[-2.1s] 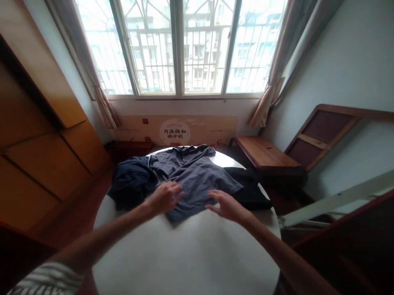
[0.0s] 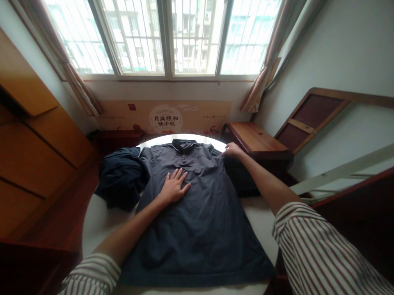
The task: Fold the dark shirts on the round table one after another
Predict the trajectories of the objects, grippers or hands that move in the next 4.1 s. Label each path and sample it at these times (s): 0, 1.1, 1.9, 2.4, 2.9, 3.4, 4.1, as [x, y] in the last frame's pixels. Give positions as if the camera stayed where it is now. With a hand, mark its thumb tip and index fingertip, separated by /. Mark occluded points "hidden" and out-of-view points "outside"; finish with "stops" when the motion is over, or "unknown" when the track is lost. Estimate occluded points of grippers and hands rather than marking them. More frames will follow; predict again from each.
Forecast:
right hand: [220, 141]/[222, 140] [199, 152]/[202, 149] [205, 154]/[211, 147] [223, 155]/[219, 149] [210, 163]/[213, 161] [239, 160]/[241, 160] [256, 274]/[241, 255]

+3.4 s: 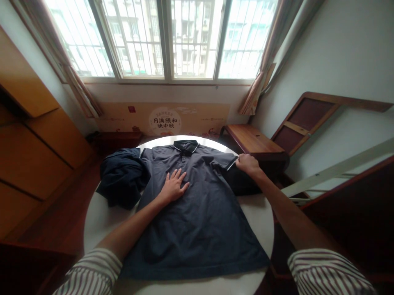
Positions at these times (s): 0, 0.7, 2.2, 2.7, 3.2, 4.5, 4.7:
dark gray polo shirt with white trim: [193, 205] [190, 203] [191, 206] [188, 206] hidden [186, 212] [186, 210]
left hand: [188, 183]/[186, 173] [160, 281]/[173, 261] [145, 212]/[148, 210] [151, 155]/[147, 153] unknown
right hand: [237, 160]/[239, 161] [253, 269]/[238, 250] [249, 235]/[240, 225] [172, 203]/[174, 204] [172, 204]/[174, 205] [168, 198]/[173, 201] [185, 168]/[186, 172]

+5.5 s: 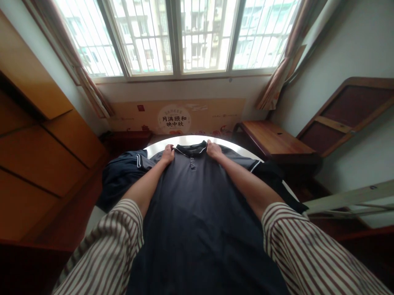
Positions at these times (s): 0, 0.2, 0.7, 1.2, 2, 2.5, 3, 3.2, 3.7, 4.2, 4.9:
dark gray polo shirt with white trim: [196, 213] [197, 213] [201, 224] [202, 225] [201, 233] [198, 222] [200, 222] [199, 222] [197, 221] [198, 214] [200, 212]
left hand: [173, 151]/[175, 146] [174, 152]/[179, 147] outside outside outside [165, 275]/[162, 277] [165, 269]/[162, 273] [165, 268]/[163, 272] [178, 185]/[176, 191] [184, 156]/[179, 150] [187, 162]/[190, 155]
right hand: [207, 149]/[206, 146] [208, 158]/[205, 151] outside/[243, 281] outside [275, 196]/[271, 193] [242, 161]/[244, 157] [249, 155]/[244, 149] [254, 158]/[248, 153] [226, 154]/[225, 152] [207, 152]/[210, 149] [208, 170]/[205, 161]

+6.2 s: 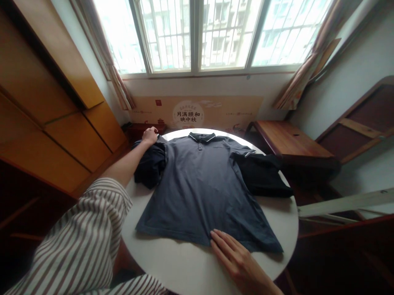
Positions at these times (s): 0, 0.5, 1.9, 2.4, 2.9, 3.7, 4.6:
dark gray polo shirt with white trim: [201, 188] [201, 186] [198, 192] [200, 196] stops
left hand: [158, 134]/[160, 132] [175, 241]/[184, 230] [127, 241]/[125, 243] [198, 192]/[200, 191] [205, 193]/[208, 178] stops
right hand: [223, 253]/[210, 244] [258, 239]/[244, 227] [281, 271]/[268, 257] unknown

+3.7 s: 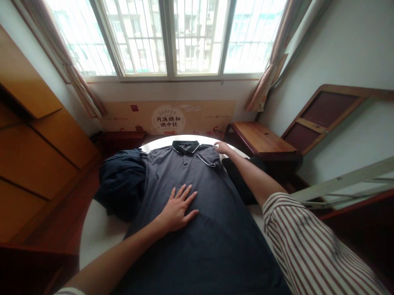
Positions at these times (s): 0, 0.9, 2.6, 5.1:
left hand: [198, 212]/[198, 193] [198, 213]/[199, 193] [148, 148]/[144, 145] [156, 148]/[154, 149]
right hand: [214, 150]/[214, 147] [213, 144]/[213, 145] [168, 212]/[166, 198] [210, 142]/[213, 138]

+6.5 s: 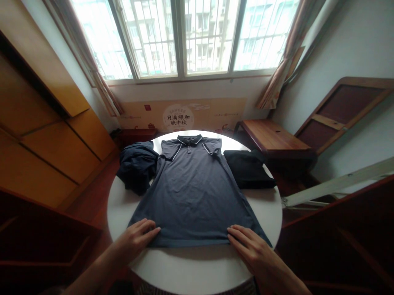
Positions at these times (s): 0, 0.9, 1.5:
right hand: [237, 243]/[226, 238] [237, 238]/[230, 238] [243, 238]/[229, 228]

